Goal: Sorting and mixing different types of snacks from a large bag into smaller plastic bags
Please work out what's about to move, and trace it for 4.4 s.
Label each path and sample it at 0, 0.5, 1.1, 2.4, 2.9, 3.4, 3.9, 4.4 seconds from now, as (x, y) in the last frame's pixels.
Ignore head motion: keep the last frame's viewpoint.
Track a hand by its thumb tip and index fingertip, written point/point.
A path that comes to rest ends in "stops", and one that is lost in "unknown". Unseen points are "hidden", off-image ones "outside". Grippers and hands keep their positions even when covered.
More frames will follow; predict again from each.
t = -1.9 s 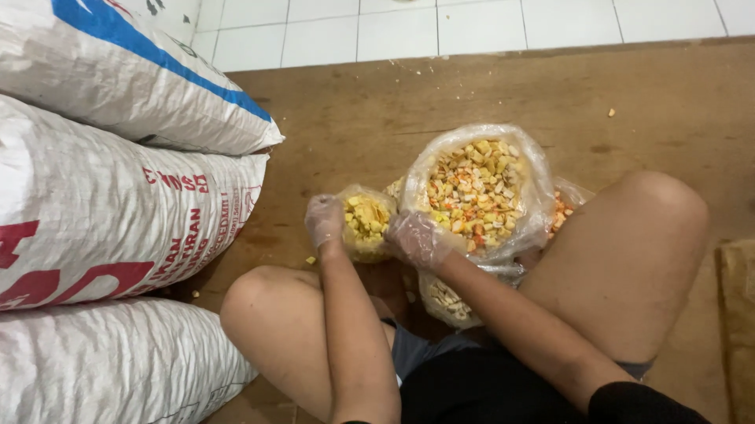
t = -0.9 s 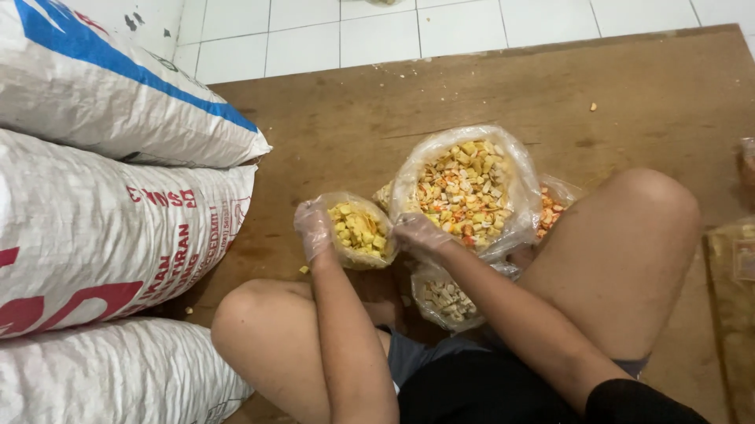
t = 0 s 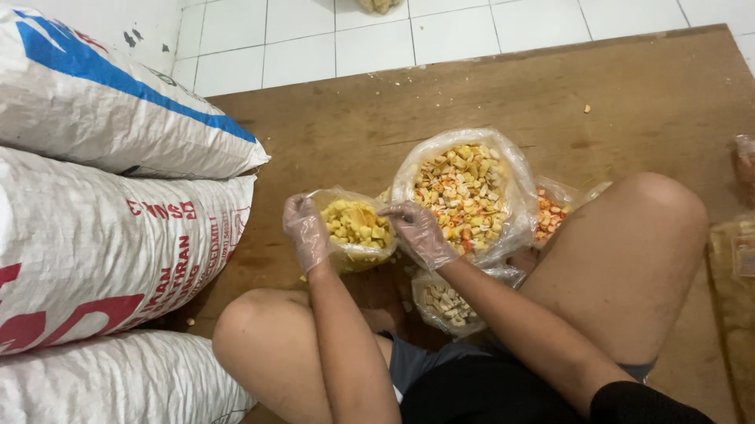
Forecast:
left hand: (307, 201)/(310, 197) (316, 218)/(315, 222) (295, 207)/(298, 214) (354, 206)/(355, 210) (403, 223)/(364, 185) (444, 198)/(438, 192) (438, 216)/(436, 194) (449, 200)/(452, 192)
right hand: (390, 219)/(377, 212) (383, 237)/(375, 223) (380, 222)/(379, 199) (400, 212)/(394, 194) (447, 199)/(458, 179) (464, 200)/(474, 176) (451, 210)/(450, 201) (457, 205)/(458, 200)

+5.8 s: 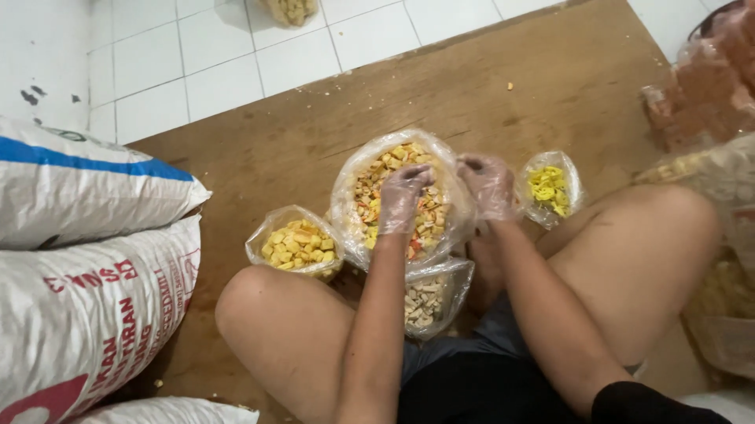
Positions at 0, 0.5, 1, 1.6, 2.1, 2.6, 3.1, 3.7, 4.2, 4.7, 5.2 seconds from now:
whitish snack piece: hidden hidden hidden hidden hidden (399, 182) (401, 179) (404, 231) hidden hidden hidden
left hand: (434, 175)/(430, 170) (443, 179)/(437, 166) (382, 195)/(384, 193) (396, 199)/(403, 212) (395, 200)/(392, 197) (374, 192)/(370, 185) (391, 199)/(387, 193) (393, 245)/(391, 249) (387, 212)/(388, 207) (380, 221)/(378, 218) (387, 235)/(378, 219)
right hand: (457, 170)/(461, 160) (514, 151)/(515, 160) (475, 165)/(478, 164) (404, 199)/(401, 196) (409, 206)/(409, 200) (400, 191)/(404, 180) (408, 180)/(408, 168) (413, 241)/(404, 225) (402, 244)/(401, 238) (400, 211)/(399, 198) (382, 210)/(382, 207)

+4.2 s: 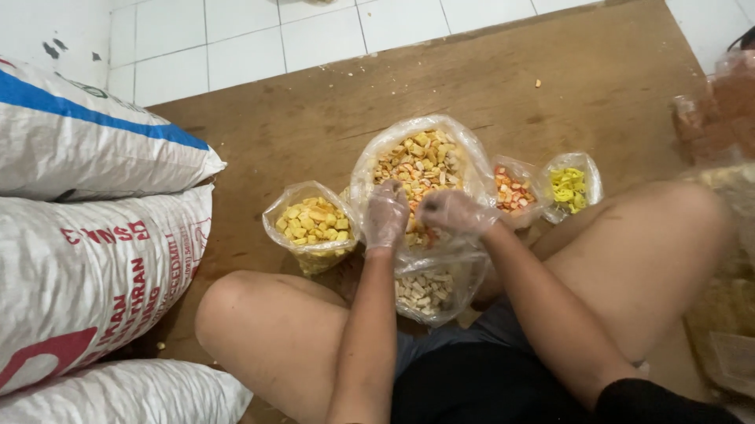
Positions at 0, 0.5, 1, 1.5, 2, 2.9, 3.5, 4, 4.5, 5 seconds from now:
left hand: (407, 198)/(408, 193) (397, 208)/(395, 204) (401, 223)/(393, 206) (402, 223)/(393, 210) (397, 225)/(389, 208) (409, 195)/(398, 192) (388, 208)/(388, 205) (389, 201)/(372, 195) (413, 218)/(408, 211) (409, 213)/(407, 208)
right hand: (420, 231)/(418, 225) (419, 199)/(418, 187) (400, 196)/(400, 193) (404, 196)/(406, 206) (396, 203)/(403, 200) (461, 171)/(463, 157) (450, 148)/(444, 154) (418, 187)/(419, 173) (416, 209)/(421, 207) (421, 207)/(425, 207)

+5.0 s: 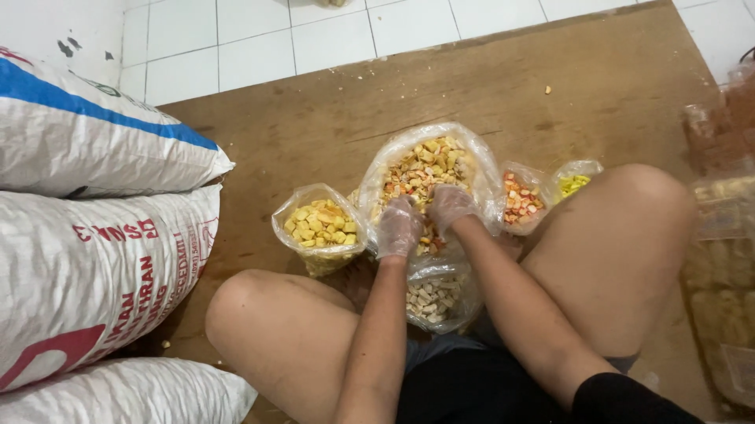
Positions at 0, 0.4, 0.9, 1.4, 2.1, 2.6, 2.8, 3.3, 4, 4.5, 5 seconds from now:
thin yellow snack piece: hidden hidden hidden (400, 182) (402, 191) (406, 186) (409, 178) (402, 178) (408, 180) (427, 188) (473, 146)
left hand: (417, 214)/(415, 209) (404, 188)/(404, 183) (395, 186)/(398, 174) (390, 182)/(396, 176) (393, 186)/(395, 188) (398, 183)/(405, 185) (392, 174)/(411, 168) (381, 173)/(401, 163) (388, 173)/(410, 166) (411, 182)/(426, 181) (385, 178)/(393, 188)
right hand: (429, 209)/(432, 209) (429, 182)/(430, 174) (436, 172)/(433, 165) (436, 173)/(433, 164) (549, 145)/(536, 151) (554, 144)/(551, 152) (529, 139)/(521, 143) (415, 195)/(415, 184) (540, 177)/(544, 174) (435, 186)/(432, 173) (471, 159)/(474, 152)

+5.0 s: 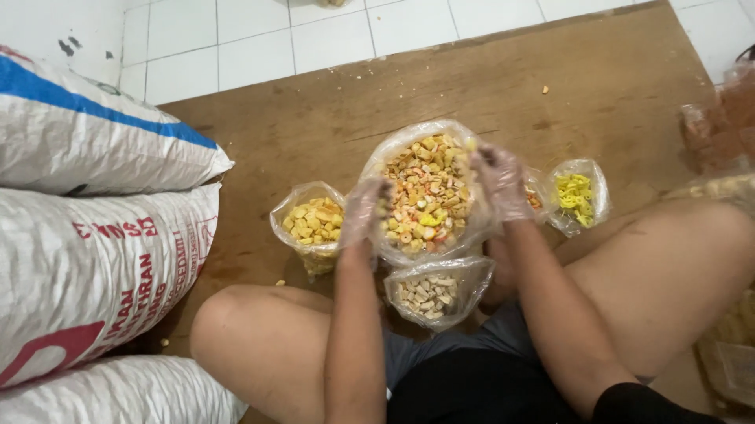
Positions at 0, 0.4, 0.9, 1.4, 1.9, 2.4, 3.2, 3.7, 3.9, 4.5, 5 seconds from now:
bright yellow snack piece: (428, 219) (428, 219) (428, 219) (422, 191) (506, 148) hidden hidden hidden hidden hidden hidden
left hand: (384, 176)/(391, 187) (337, 188)/(331, 202) (429, 231)/(422, 220) (426, 200)/(422, 197) (433, 224)/(413, 213) (425, 224)/(414, 218) (418, 202)/(409, 192) (409, 192)/(401, 192) (408, 189)/(401, 198) (342, 212)/(328, 224) (298, 195)/(293, 190)
right hand: (469, 158)/(472, 151) (575, 165)/(575, 161) (426, 245)/(431, 228) (429, 201)/(429, 194) (501, 154)/(494, 163) (487, 162)/(492, 154) (432, 220)/(434, 210) (424, 209)/(427, 187) (438, 173)/(436, 163) (381, 193)/(379, 182) (362, 209)/(357, 180)

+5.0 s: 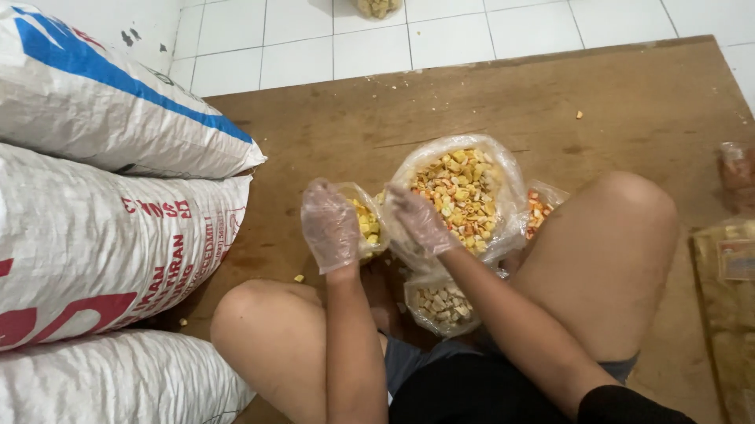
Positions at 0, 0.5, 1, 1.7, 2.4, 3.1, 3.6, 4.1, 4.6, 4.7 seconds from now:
left hand: (334, 192)/(329, 187) (434, 220)/(427, 219) (434, 228)/(428, 223) (443, 210)/(445, 202) (378, 195)/(374, 206) (368, 179)/(371, 179) (435, 236)/(428, 236) (398, 215)/(405, 213) (351, 193)/(335, 197) (349, 190)/(333, 194)
right hand: (392, 212)/(389, 184) (455, 228)/(456, 211) (472, 227)/(471, 226) (462, 195)/(468, 184) (419, 218)/(420, 210) (414, 202)/(413, 186) (457, 208)/(460, 197) (446, 197)/(450, 191) (418, 208)/(413, 202) (412, 211)/(407, 206)

